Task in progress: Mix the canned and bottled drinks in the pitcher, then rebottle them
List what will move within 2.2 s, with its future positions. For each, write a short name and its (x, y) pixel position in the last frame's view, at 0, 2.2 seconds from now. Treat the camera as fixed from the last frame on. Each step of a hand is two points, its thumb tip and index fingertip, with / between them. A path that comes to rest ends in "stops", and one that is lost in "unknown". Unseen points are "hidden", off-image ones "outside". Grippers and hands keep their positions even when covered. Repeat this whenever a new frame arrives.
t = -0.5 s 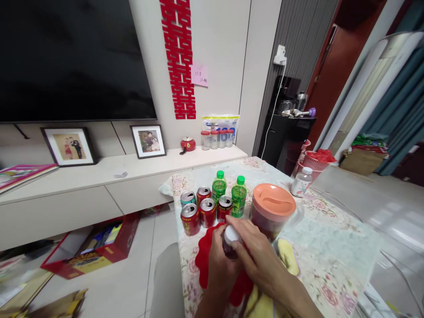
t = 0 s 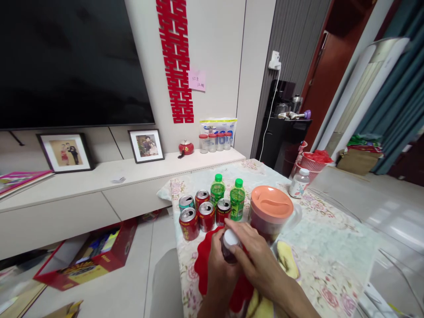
right hand: (235, 245)/(222, 222) (220, 245)/(222, 241)

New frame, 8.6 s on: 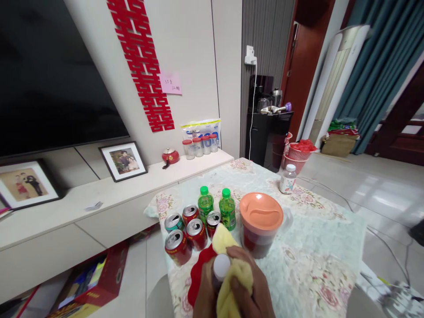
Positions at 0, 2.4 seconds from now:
right hand: (234, 278)/(232, 253) (228, 285)/(228, 263)

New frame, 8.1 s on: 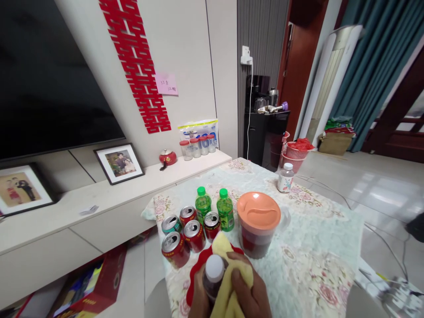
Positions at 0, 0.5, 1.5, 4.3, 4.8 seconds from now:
yellow towel: (231, 281) (240, 292) hidden (242, 289) (237, 292)
left hand: (208, 252)/(214, 263) (223, 293)/(214, 258) (223, 285)/(209, 257) unknown
right hand: (234, 270)/(228, 259) (236, 257)/(227, 268) unknown

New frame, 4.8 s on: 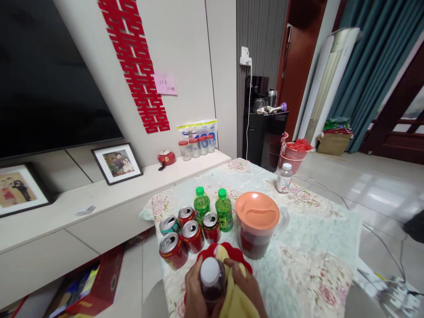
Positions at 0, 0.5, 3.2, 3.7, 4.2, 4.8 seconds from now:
yellow towel: (235, 293) (228, 287) (210, 258) (201, 295) (226, 287) (235, 298)
right hand: (234, 260)/(221, 262) (228, 259)/(219, 254) (206, 280)/(195, 270) (196, 252)/(188, 255) (222, 241)/(209, 246) (234, 252)/(215, 262)

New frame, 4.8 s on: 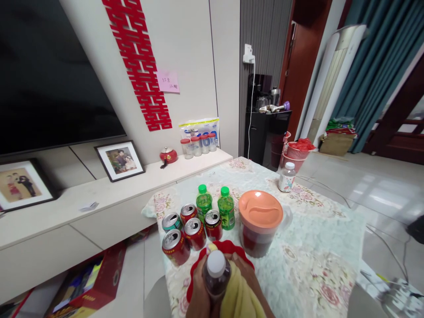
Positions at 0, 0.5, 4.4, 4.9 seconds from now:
clear plastic bottle with white cap: (216, 276) (214, 273) (278, 182) (278, 182)
yellow towel: (238, 295) (222, 284) (293, 287) (293, 287)
left hand: (221, 259)/(217, 252) (210, 271)/(207, 263) unknown
right hand: (237, 250)/(217, 259) (221, 279)/(220, 249) (276, 173)/(278, 168) (280, 171)/(280, 168)

